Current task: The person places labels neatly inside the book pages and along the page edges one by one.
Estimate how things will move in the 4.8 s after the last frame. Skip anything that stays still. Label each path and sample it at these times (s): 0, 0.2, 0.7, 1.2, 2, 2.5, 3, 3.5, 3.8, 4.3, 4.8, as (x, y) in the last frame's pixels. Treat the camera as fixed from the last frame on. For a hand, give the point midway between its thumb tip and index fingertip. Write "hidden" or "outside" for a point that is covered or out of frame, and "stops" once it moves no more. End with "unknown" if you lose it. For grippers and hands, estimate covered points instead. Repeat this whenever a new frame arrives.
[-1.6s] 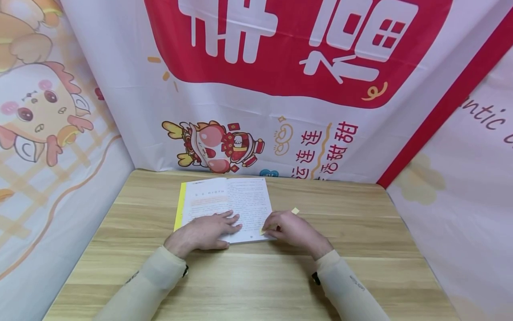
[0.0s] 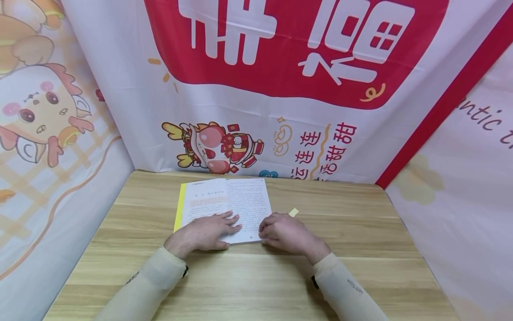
pale yellow sticky label: (263, 233) (263, 233) (265, 232) (265, 232) (263, 233) (266, 232) (262, 230) (240, 211) (232, 211) (208, 214) hidden
right hand: (258, 240) (260, 240) (269, 235) (264, 230) (262, 223) (260, 218) (254, 211) (245, 205) (238, 208) (227, 214) (220, 229)

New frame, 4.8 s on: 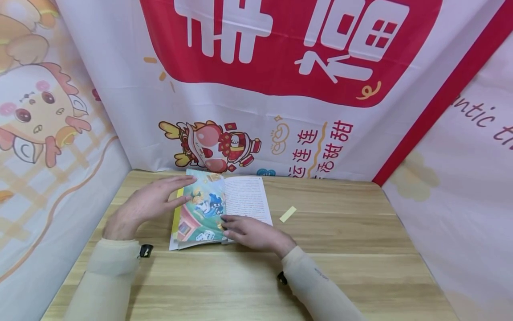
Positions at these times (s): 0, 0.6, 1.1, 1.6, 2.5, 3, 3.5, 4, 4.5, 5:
left hand: (191, 189) (210, 207) (217, 215) (218, 216) (229, 228) (229, 228) unknown
right hand: (218, 227) (218, 229) (234, 216) (258, 203) (280, 214) (284, 219) stops

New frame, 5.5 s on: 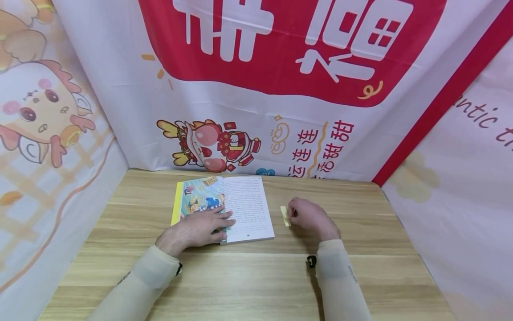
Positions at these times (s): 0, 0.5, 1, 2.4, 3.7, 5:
pale yellow sticky label pad: (285, 216) (284, 216) (286, 220) (284, 221) (282, 223) (281, 226)
right hand: (289, 219) (284, 218) (284, 216) (284, 215) (281, 215) (274, 214)

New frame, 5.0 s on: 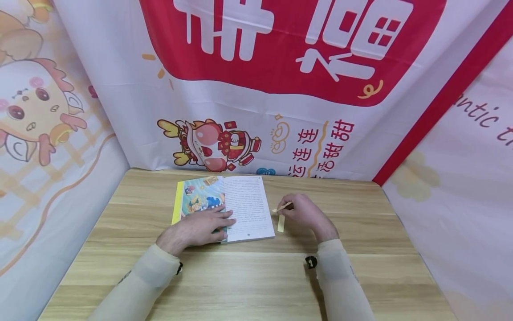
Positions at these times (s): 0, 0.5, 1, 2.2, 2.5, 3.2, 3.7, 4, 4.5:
pale yellow sticky label: (281, 208) (276, 215) (273, 221) (266, 232) (266, 232) (266, 233) (264, 232) (268, 231) (272, 231)
right hand: (274, 213) (274, 217) (270, 222) (260, 235) (260, 235) (260, 236) (262, 235) (270, 233) (280, 226)

